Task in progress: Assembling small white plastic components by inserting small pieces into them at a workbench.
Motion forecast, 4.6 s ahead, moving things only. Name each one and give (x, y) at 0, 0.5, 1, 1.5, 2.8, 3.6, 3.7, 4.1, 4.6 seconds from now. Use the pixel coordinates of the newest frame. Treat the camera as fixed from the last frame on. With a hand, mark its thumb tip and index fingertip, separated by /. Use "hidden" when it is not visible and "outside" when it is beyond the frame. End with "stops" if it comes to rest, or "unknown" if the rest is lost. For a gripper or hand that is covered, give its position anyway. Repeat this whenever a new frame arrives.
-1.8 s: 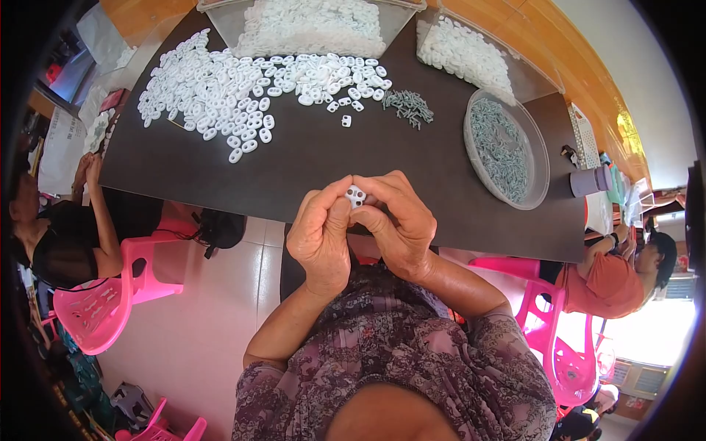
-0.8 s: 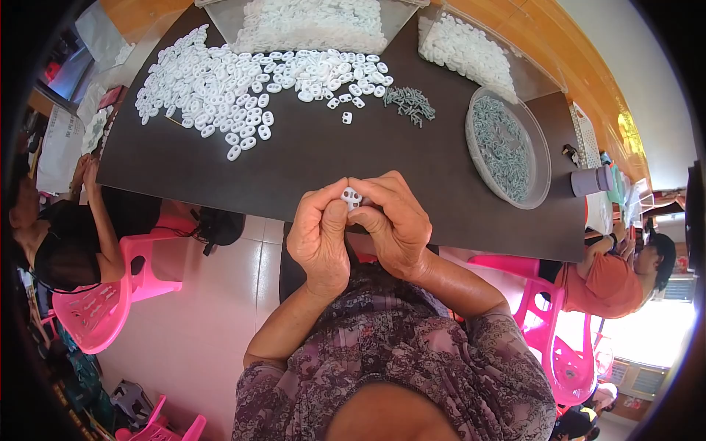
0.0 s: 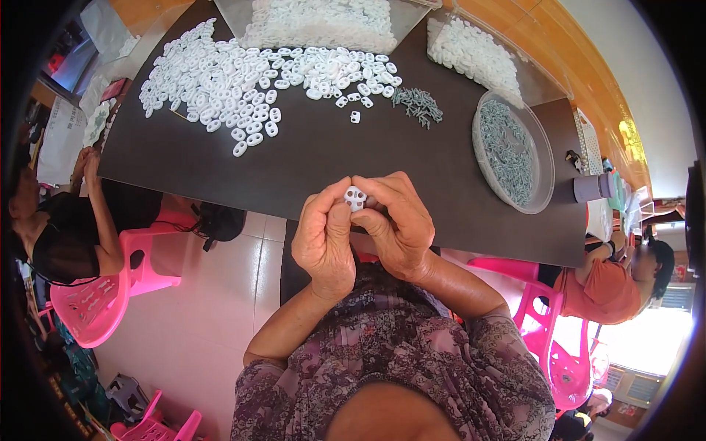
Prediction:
white two-hole cord lock: (354, 197) (356, 196) (356, 196) (355, 197) (353, 194) (493, 26) hidden hidden hidden
small white plastic insert: (355, 116) (355, 116) (355, 116) (355, 116) (355, 116) (356, 98) (356, 96) (369, 131) (364, 162)
left hand: (342, 205)/(343, 184) (343, 205)/(343, 181) (343, 202)/(348, 182) (343, 203)/(349, 187) (335, 194)/(343, 182) (356, 123)/(349, 118) (349, 124)/(347, 116) (360, 130)/(354, 126) (360, 165)/(359, 153)
right hand: (355, 213)/(362, 180) (355, 212)/(362, 181) (355, 209)/(362, 182) (355, 205)/(361, 183) (354, 205)/(361, 180) (498, 19)/(498, 14) (495, 21)/(495, 16) (446, 99)/(445, 94) (423, 126)/(420, 121)

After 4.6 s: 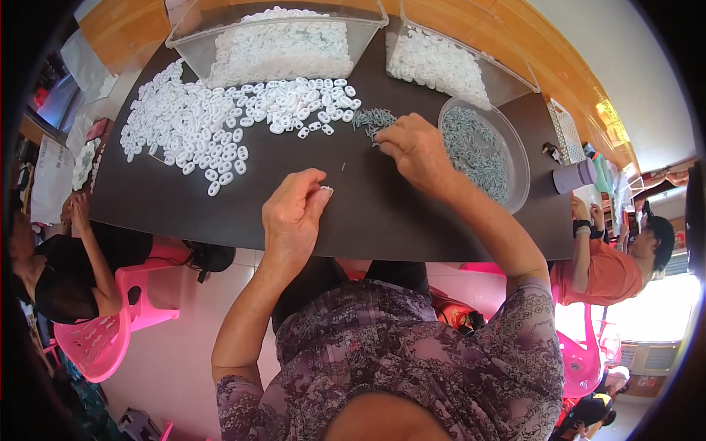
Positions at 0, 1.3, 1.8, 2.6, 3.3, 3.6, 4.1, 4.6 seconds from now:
small white plastic insert: (327, 190) (316, 212) (315, 217) (316, 221) (312, 210) (314, 212) (303, 200) (292, 193)
small metal spring: hidden (331, 202) (328, 211) (328, 216) (325, 207) (327, 208) (316, 195) (304, 185)
left hand: (327, 191)/(324, 181) (319, 211)/(320, 191) (318, 216)/(316, 197) (318, 220)/(318, 203) (316, 212)/(308, 191) (318, 211)/(311, 191) (307, 199)/(308, 186) (296, 189)/(299, 180)
right hand: (387, 144)/(383, 139) (339, 205)/(337, 196) (337, 213)/(334, 202) (335, 217)/(333, 208) (333, 207)/(332, 201) (335, 206)/(334, 201) (340, 164)/(339, 160) (327, 117)/(329, 113)

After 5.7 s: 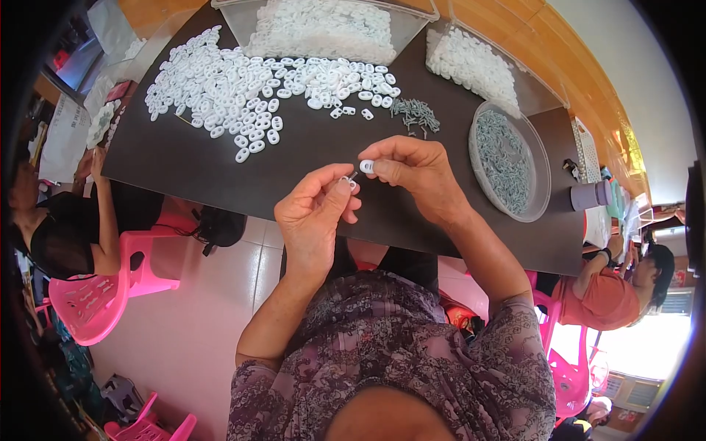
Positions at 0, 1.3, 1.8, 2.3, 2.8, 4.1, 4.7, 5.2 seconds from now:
small white plastic insert: (349, 183) (346, 190) (347, 188) (353, 191) (353, 196) (354, 203) (353, 209) (352, 209)
white oval two-hole shell: (367, 166) (352, 173) (352, 181) (355, 182) (354, 187) (353, 194) (353, 202) (352, 205)
left hand: (346, 181)/(350, 168) (343, 188)/(342, 178) (347, 190)/(345, 166) (346, 188)/(347, 169) (348, 197)/(347, 174) (345, 202)/(347, 183) (341, 209)/(346, 193) (342, 211)/(345, 196)
right hand: (375, 167)/(365, 157) (363, 174)/(361, 168) (362, 186)/(358, 176) (360, 202)/(363, 178) (360, 204)/(362, 183) (359, 212)/(362, 187) (351, 213)/(362, 189) (352, 212)/(359, 191)

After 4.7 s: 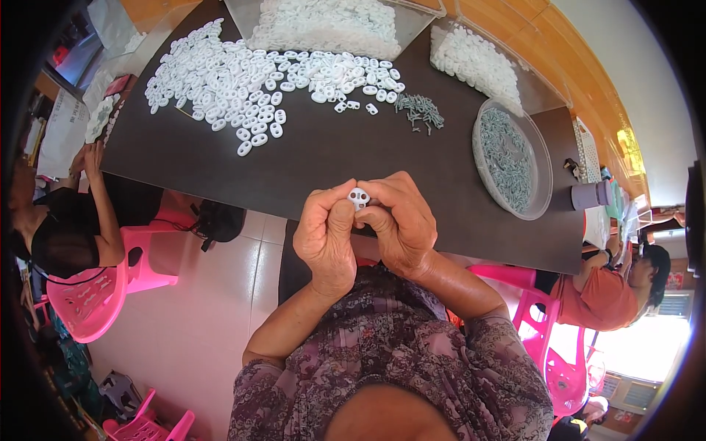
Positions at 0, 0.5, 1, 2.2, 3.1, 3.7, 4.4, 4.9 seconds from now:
small white plastic insert: (359, 204) (357, 204) (356, 207) (401, 158) hidden hidden hidden hidden
white oval two-hole shell: (359, 196) (357, 199) (356, 205) (401, 157) hidden hidden hidden hidden
left hand: (347, 203)/(351, 187) (347, 206)/(351, 190) (342, 212)/(345, 197) (355, 179)/(356, 162) (331, 112)/(329, 108) (331, 119)/(326, 116) (380, 140)/(377, 136) (378, 125)/(369, 129)
right hand: (357, 208)/(368, 183) (357, 207)/(365, 185) (350, 213)/(363, 192) (413, 162)/(414, 154) (436, 110)/(434, 103) (416, 131)/(422, 132) (387, 150)/(387, 131) (400, 128)/(399, 116)

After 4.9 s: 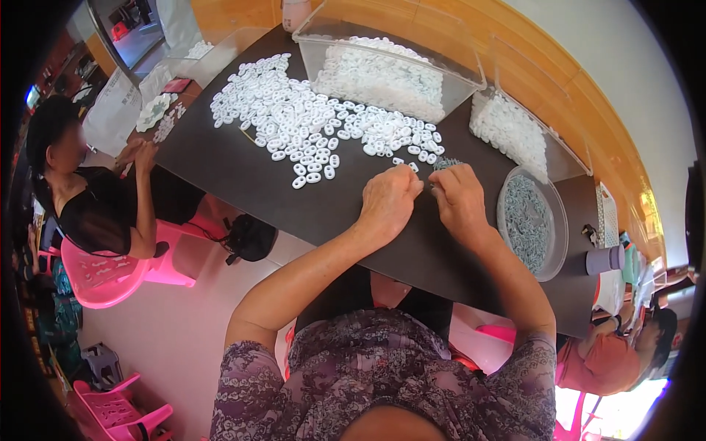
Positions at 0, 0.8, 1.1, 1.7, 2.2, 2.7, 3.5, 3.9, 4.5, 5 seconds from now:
small white plastic insert: hidden (390, 177) (395, 190) (406, 220) (408, 233) (405, 235) (399, 235) (395, 228) (391, 225) (387, 224)
small metal spring: hidden (440, 200) (435, 200) (418, 219) (412, 231) (409, 234) (402, 236) (401, 228) stops
left hand: (418, 183)/(409, 185) (378, 175)/(378, 170) (380, 176)/(384, 170) (403, 218)/(404, 217) (405, 232)/(408, 229) (404, 235)/(406, 235) (397, 236)/(399, 232) (393, 228)/(396, 224) unknown
right hand: (436, 188)/(437, 178) (445, 203)/(448, 201) (439, 203)/(442, 200) (424, 223)/(426, 212) (420, 234)/(423, 223) (416, 237)/(421, 230) (412, 234)/(410, 231) (414, 225)/(414, 220) (395, 150)/(375, 140) (380, 151)/(373, 147)

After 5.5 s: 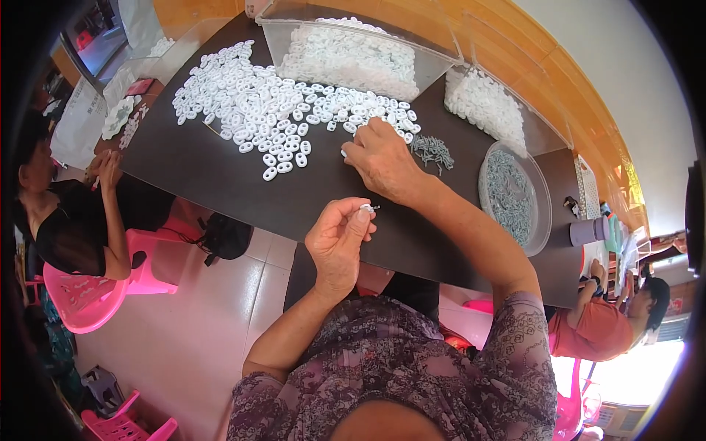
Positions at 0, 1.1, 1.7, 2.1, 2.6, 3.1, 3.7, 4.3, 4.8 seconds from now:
small white plastic insert: (366, 208) (371, 193) (365, 179) (370, 193) (371, 199) (372, 202) (371, 205) (378, 215) (380, 223)
small metal spring: (376, 207) hidden (373, 178) (377, 188) (377, 196) hidden hidden hidden hidden
white oval two-hole shell: (344, 152) (378, 184) (388, 176) (389, 182) (384, 189) (380, 195) (376, 199) (382, 207) (383, 216)
left hand: (366, 212)/(367, 202) (369, 192)/(371, 186) (364, 179)/(364, 173) (369, 193)/(370, 184) (372, 199)/(372, 192) (373, 203)/(372, 192) (371, 204)/(371, 185) (373, 212)/(375, 191) (370, 220)/(375, 204)
right hand: (354, 160)/(353, 154) (388, 184)/(383, 178) (396, 179)/(392, 170) (398, 185)/(394, 174) (394, 191)/(390, 184) (389, 200)/(387, 190) (380, 217)/(381, 196) (386, 224)/(386, 204) (385, 228)/(389, 207)

